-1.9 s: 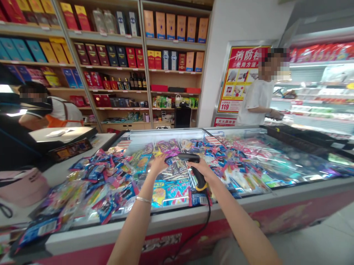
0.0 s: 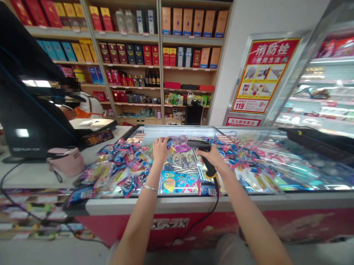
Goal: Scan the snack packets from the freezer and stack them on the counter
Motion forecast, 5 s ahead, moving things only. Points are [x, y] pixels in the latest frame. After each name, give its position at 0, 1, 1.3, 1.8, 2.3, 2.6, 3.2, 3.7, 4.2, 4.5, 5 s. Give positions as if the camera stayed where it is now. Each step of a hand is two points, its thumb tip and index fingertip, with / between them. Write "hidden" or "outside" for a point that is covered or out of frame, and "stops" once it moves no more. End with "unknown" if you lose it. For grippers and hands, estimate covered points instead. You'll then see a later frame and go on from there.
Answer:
black and yellow barcode scanner: [206, 158] [160, 164] [160, 164] [161, 163] [210, 152] [243, 158] [249, 167] [240, 159] [208, 156] stops
blue and pink snack packet: [168, 144] [114, 164] [111, 164] [113, 165] hidden hidden hidden hidden hidden hidden hidden
blue and pink snack packet: hidden hidden hidden hidden hidden hidden [226, 168] [199, 149] [186, 145] stops
left hand: [169, 146]/[169, 137] [118, 161]/[108, 151] [117, 161]/[105, 153] [119, 162]/[107, 152] [159, 144]/[149, 134] [203, 150]/[201, 139] [228, 174]/[228, 165] [198, 143]/[196, 144] [187, 147]/[183, 142] stops
right hand: [195, 150]/[198, 150] [155, 158]/[154, 158] [155, 158]/[153, 159] [155, 156]/[154, 157] [203, 143]/[202, 143] [237, 147]/[235, 148] [244, 158]/[244, 161] [234, 151]/[234, 151] [203, 148]/[203, 150] stops

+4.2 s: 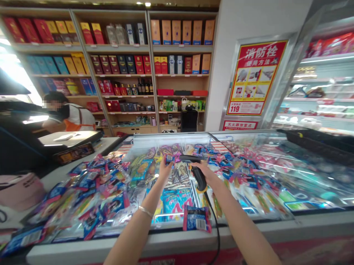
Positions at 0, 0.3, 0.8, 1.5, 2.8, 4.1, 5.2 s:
black and yellow barcode scanner: [197, 173] [197, 174] [198, 174] [196, 168] [130, 190] [237, 173] [258, 188]
blue and pink snack packet: [173, 158] [173, 158] [174, 158] [158, 156] [68, 176] hidden hidden
left hand: [174, 161]/[170, 155] [173, 162]/[171, 154] [173, 162]/[171, 155] [162, 156]/[154, 147] [74, 177]/[57, 172] [185, 158]/[185, 149] [225, 177]/[228, 169]
right hand: [190, 163]/[191, 164] [190, 164]/[191, 165] [192, 164]/[193, 166] [188, 159]/[189, 161] [122, 182]/[124, 184] [226, 161]/[228, 161] [248, 177]/[252, 181]

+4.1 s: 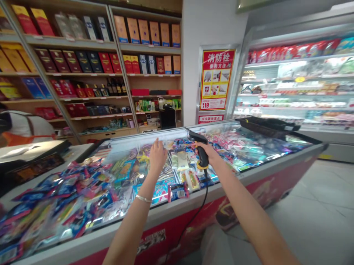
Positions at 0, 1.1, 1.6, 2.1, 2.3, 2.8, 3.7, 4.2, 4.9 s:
black and yellow barcode scanner: [202, 151] [219, 161] [212, 159] [179, 156] [174, 155] [171, 161] stops
blue and pink snack packet: hidden [197, 150] [184, 148] [158, 152] [147, 154] [149, 158] stops
left hand: [164, 149]/[163, 142] [198, 159]/[200, 153] [184, 151]/[183, 146] unknown
right hand: [194, 144]/[196, 144] [213, 155]/[215, 157] [205, 154]/[206, 155] [172, 152]/[174, 152] [169, 151]/[169, 152] [165, 155]/[165, 155] [166, 155]/[166, 154] stops

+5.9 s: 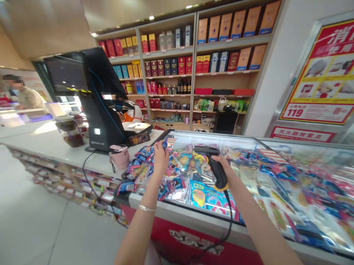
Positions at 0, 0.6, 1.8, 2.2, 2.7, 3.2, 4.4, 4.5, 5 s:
black and yellow barcode scanner: [216, 167] [189, 172] [203, 169] [257, 187] [314, 215] [312, 203] [304, 204] [304, 204] [300, 206]
blue and pink snack packet: [164, 145] [151, 156] hidden hidden hidden hidden hidden hidden hidden
blue and pink snack packet with barcode: [252, 219] [252, 219] [252, 219] [252, 219] [259, 220] [249, 184] [233, 165] [232, 164] [232, 159]
left hand: [166, 150]/[165, 141] [157, 160]/[152, 152] [161, 157]/[158, 148] [201, 166]/[199, 154] [268, 222]/[267, 200] [257, 186]/[253, 174] [236, 169]/[232, 159] [236, 169]/[232, 159] [235, 163]/[231, 152]
right hand: [211, 156]/[210, 160] [187, 164]/[184, 168] [199, 158]/[197, 163] [248, 173]/[245, 178] [301, 195]/[299, 201] [305, 187]/[300, 193] [291, 189]/[286, 189] [291, 190]/[286, 189] [288, 188]/[282, 187]

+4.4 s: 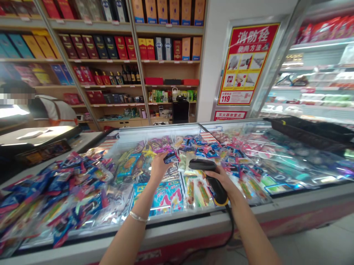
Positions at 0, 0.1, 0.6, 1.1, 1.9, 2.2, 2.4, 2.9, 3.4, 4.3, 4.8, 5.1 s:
black and yellow barcode scanner: [213, 181] [214, 181] [207, 186] [138, 192] [120, 194] [126, 195] [152, 190] [226, 177] [235, 185] [197, 163] [195, 168] [194, 170]
blue and pink snack packet with barcode: [170, 158] [170, 157] [162, 154] [52, 187] [60, 199] [54, 199] hidden hidden hidden hidden hidden hidden
clear packet with pale yellow snack: hidden hidden hidden hidden hidden hidden hidden hidden [196, 167] [162, 149] [161, 150] [163, 157]
left hand: [172, 162]/[169, 152] [172, 161]/[169, 152] [164, 158]/[160, 147] [61, 185]/[48, 178] [63, 198]/[55, 188] [58, 198]/[53, 189] [82, 186]/[77, 177] [178, 167]/[184, 156] [206, 181]/[204, 173] [151, 146]/[168, 145] [170, 155]/[156, 140] [171, 164]/[162, 148]
right hand: [205, 171]/[205, 170] [205, 171]/[204, 170] [199, 173]/[197, 171] [130, 180]/[132, 182] [114, 182]/[116, 187] [122, 181]/[122, 187] [149, 175]/[148, 181] [225, 164]/[219, 170] [233, 171]/[229, 177] [193, 153]/[193, 159] [191, 156]/[190, 161] [187, 160]/[189, 162]

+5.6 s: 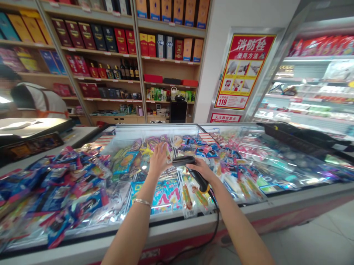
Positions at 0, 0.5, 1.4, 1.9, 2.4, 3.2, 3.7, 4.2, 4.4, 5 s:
black and yellow barcode scanner: [195, 172] [197, 166] [117, 197] [119, 194] [173, 178] [232, 178] [231, 180] [222, 155] [204, 160] [197, 163]
clear packet with pale yellow snack: [165, 156] [159, 150] [57, 174] [33, 178] [41, 174] [53, 167] stops
clear packet with yellow-green snack: [187, 199] [187, 199] [187, 199] [187, 199] [187, 199] [187, 199] [184, 192] [160, 151] [150, 152] [154, 149]
left hand: [170, 162]/[168, 143] [167, 157]/[158, 138] [68, 174]/[51, 164] [47, 182]/[50, 183] [108, 180]/[107, 182] [188, 192]/[187, 180] [183, 188]/[181, 184] [167, 152]/[165, 152] [153, 147]/[153, 148] [156, 148]/[156, 144]
right hand: [187, 165]/[185, 162] [191, 156]/[191, 161] [106, 182]/[111, 187] [109, 182]/[112, 185] [169, 165]/[166, 166] [228, 167]/[225, 170] [225, 168]/[222, 172] [215, 146]/[213, 146] [196, 154]/[196, 150] [190, 166]/[185, 155]

